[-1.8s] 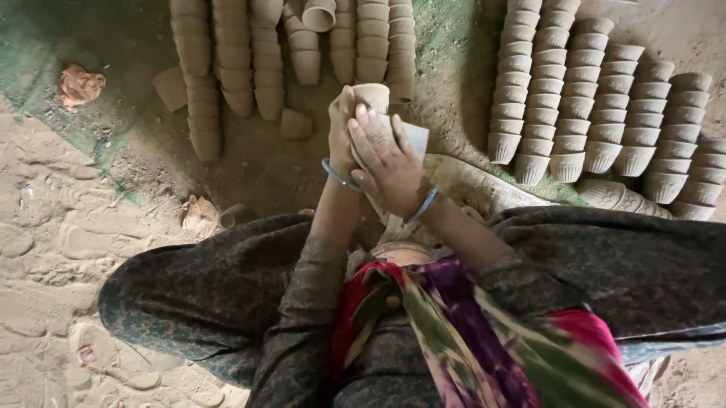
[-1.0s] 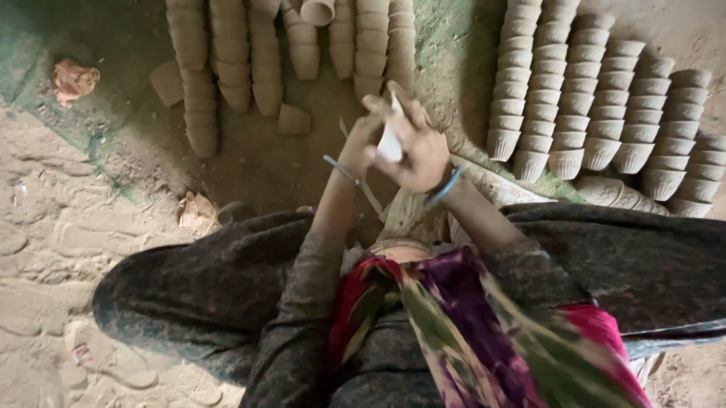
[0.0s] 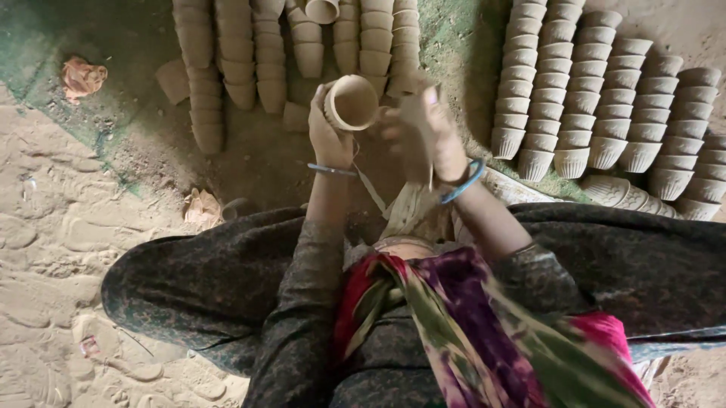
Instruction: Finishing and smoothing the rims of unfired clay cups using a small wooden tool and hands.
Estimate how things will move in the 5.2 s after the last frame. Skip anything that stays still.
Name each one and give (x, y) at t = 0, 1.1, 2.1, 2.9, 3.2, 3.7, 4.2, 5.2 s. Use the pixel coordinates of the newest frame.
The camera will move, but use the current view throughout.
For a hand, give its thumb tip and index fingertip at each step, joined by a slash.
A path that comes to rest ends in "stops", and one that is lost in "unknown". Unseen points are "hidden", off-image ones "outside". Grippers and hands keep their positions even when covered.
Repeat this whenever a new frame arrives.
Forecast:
white-backed sandpaper piece: (417, 136) (419, 99) (433, 90) (396, 123) (429, 103) (471, 121) (474, 113) (471, 107)
unfired clay cup: (352, 103) (410, 147) (415, 154) (420, 157) (422, 158) (389, 100) (387, 104) (393, 110)
left hand: (317, 91)/(334, 83) (397, 116)/(400, 121) (404, 121)/(404, 128) (395, 117)/(397, 116) (409, 128)/(409, 134) (380, 97)/(372, 82) (395, 110)/(398, 93) (327, 100)/(292, 91)
right hand: (437, 100)/(413, 74) (402, 91)/(408, 69) (420, 87)/(426, 66) (379, 125)/(408, 80) (416, 93)/(412, 101) (476, 70)/(464, 73) (466, 76)/(463, 77) (460, 81)/(457, 78)

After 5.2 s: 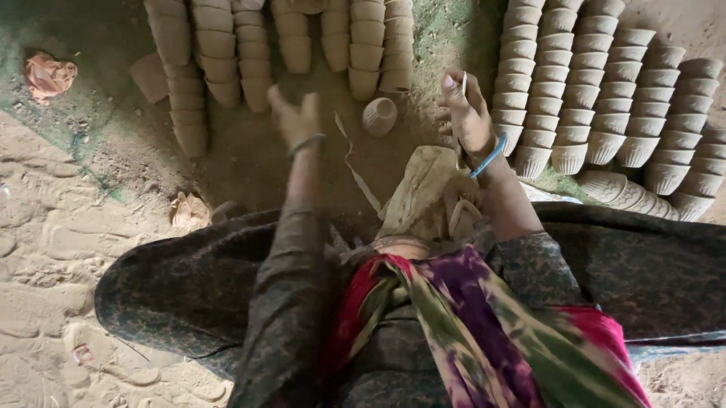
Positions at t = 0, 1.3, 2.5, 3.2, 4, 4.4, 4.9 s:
white-backed sandpaper piece: (461, 104) (420, 102) (413, 136) (418, 126) (428, 156) (409, 128) (418, 151)
unfired clay cup: hidden hidden (402, 128) (401, 123) (406, 136) (393, 124) (384, 134)
left hand: (313, 96)/(276, 86) (404, 119)/(414, 122) (389, 107)/(394, 112) (386, 98)/(386, 110) (389, 97)/(387, 100) (383, 103)/(382, 118) (383, 126)/(370, 101)
right hand: (449, 78)/(446, 74) (391, 110)/(400, 81) (385, 143)/(415, 91) (398, 126)/(400, 103) (412, 99)/(388, 106) (382, 140)/(403, 101) (410, 92)/(377, 124)

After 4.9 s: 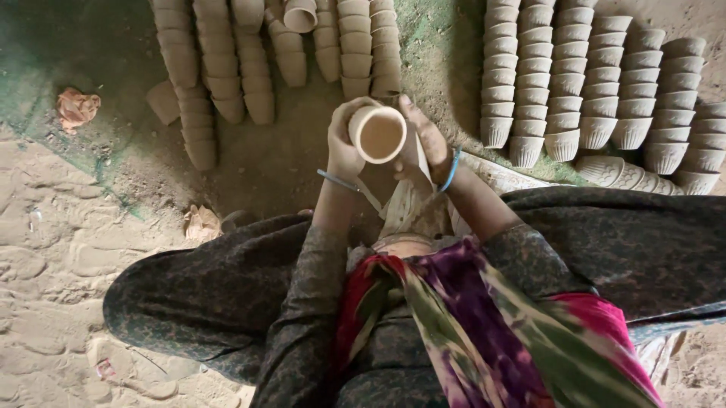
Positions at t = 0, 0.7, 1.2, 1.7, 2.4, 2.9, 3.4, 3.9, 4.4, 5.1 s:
white-backed sandpaper piece: (417, 153) (452, 84) (548, 124) (598, 124) outside outside outside (694, 164) (640, 166) (665, 153)
unfired clay cup: hidden hidden hidden (383, 150) (483, 66) (489, 29) (506, 28) stops
unfired clay cup: (378, 134) (379, 117) (382, 150) (383, 173) (477, 92) (483, 56) (501, 55) stops
short stack of nested clay cups: hidden hidden hidden (385, 134) (486, 35) (489, 1) (510, 2) stops
unfired clay cup: hidden hidden hidden hidden outside outside outside outside outside (347, 132)
unfired clay cup: (247, 15) (247, 15) (247, 15) (247, 15) (247, 15) (247, 15) (247, 15) outside (266, 19) (360, 142)
unfired clay cup: hidden hidden hidden hidden outside outside outside outside outside (355, 138)
left hand: (382, 130)/(368, 108) (381, 109)/(376, 88) (387, 112)/(380, 94) (384, 184)/(363, 122) (479, 86)/(462, 21) (483, 56)/outside (395, 18)/outside (286, 19)/outside (281, 28)/outside (371, 142)/(344, 136)
right hand: (406, 96)/(376, 129) (419, 112)/(461, 45) (511, 154)/(564, 61) (554, 151)/(615, 52) outside outside (656, 177)/outside (604, 172)/(710, 55) (566, 180)/(640, 69) (585, 173)/(663, 68)

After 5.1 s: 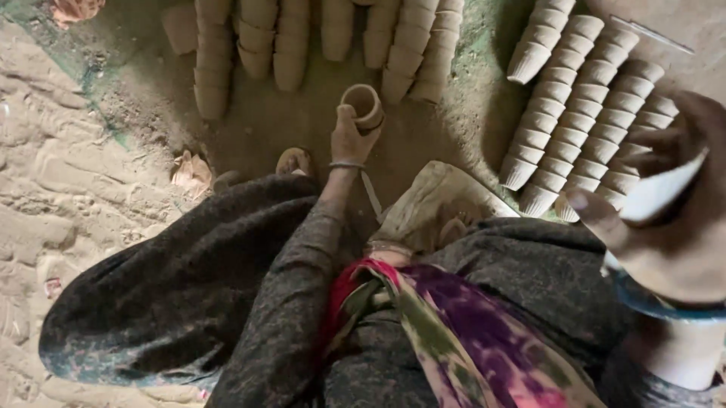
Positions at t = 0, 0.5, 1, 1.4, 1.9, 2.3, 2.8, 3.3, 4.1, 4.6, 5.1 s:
white-backed sandpaper piece: (658, 193) (630, 182) (618, 188) (615, 191) (599, 180) (545, 163) (467, 151) (482, 172) (483, 165) (461, 171) (481, 157)
unfired clay cup: (361, 104) (360, 130) (330, 133) (313, 140) (305, 124) (411, 116) (451, 136) (487, 154) (485, 154) (481, 164) (472, 155)
unfired clay cup: (368, 122) (365, 144) (369, 150) stops
unfired clay cup: (365, 114) (363, 137) (349, 124) (316, 148) (334, 129) stops
left hand: (378, 125)/(352, 113) (364, 133)/(350, 132) (347, 119)/(332, 132) (333, 143)/(303, 123) (320, 118)/(290, 105) (373, 96)/(402, 84) (457, 137)/(471, 143) (444, 120)/(456, 123) (460, 129)/(466, 139) (474, 167)/(473, 139) (458, 129)/(456, 136)
right hand: (580, 197)/(679, 110) (565, 195)/(654, 109) (550, 197)/(628, 117) (554, 200)/(627, 127) (539, 196)/(608, 118) (498, 182)/(546, 112) (428, 179)/(464, 112) (523, 138)/(458, 129) (450, 171)/(484, 125) (448, 189)/(497, 136) (477, 150)/(469, 137)

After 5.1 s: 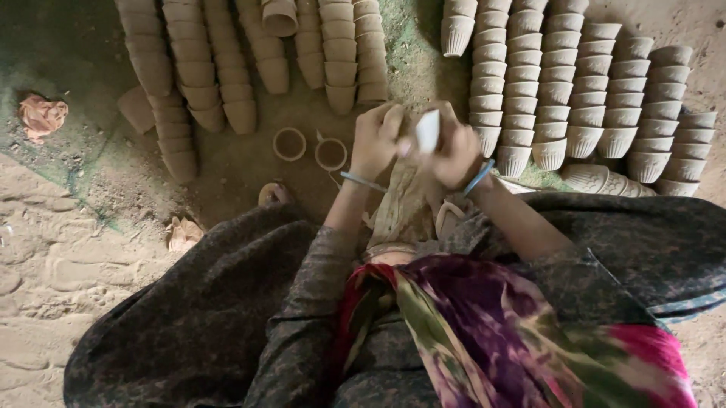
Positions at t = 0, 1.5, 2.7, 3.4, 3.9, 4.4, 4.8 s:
white-backed sandpaper piece: (428, 131) (469, 133) (429, 104) (413, 148) (392, 143) (398, 124) (385, 143)
unfired clay cup: (407, 130) (374, 148) (372, 153) hidden hidden hidden hidden
unfired clay cup: (330, 154) (330, 154) (352, 117) (393, 142) (357, 120) (380, 117) (373, 123)
left hand: (400, 110)/(403, 118) (379, 142)/(379, 129) (324, 103)/(345, 96) (369, 116)/(385, 119) (348, 138)/(344, 101) (375, 109)/(379, 121) (371, 102)/(381, 110)
right hand: (418, 125)/(415, 116) (465, 88)/(447, 89) (409, 110)/(429, 62) (410, 82)/(386, 94) (371, 178)/(406, 78) (365, 145)/(388, 84) (368, 152)/(395, 82)

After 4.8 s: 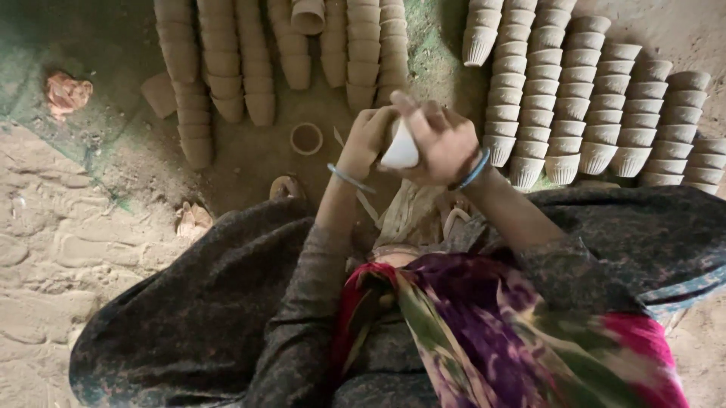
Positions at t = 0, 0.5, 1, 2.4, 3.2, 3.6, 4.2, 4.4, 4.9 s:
white-backed sandpaper piece: (399, 147) (429, 143) (425, 128) (462, 120) (460, 124) (456, 127) (436, 112) (408, 134) (430, 108)
unfired clay cup: (391, 127) (408, 140) (407, 134) (388, 146) (386, 149) (386, 149) (386, 149) hidden hidden
unfired clay cup: (306, 138) (306, 138) (306, 138) (306, 138) (305, 131) (301, 140) (337, 115) (369, 128) (409, 132)
left hand: (388, 106)/(396, 115) (397, 113)/(397, 111) (394, 109)/(393, 124) (392, 157)/(383, 128) (315, 148)/(309, 143) (280, 141)/(302, 133) (310, 101)/(344, 105) (350, 100)/(370, 102) (412, 121)/(418, 123)
right hand: (382, 155)/(414, 89) (395, 144)/(408, 103) (396, 131)/(406, 109) (436, 96)/(434, 89) (433, 107)/(432, 92) (428, 113)/(430, 97) (409, 129)/(431, 86) (381, 162)/(421, 75) (402, 123)/(425, 74)

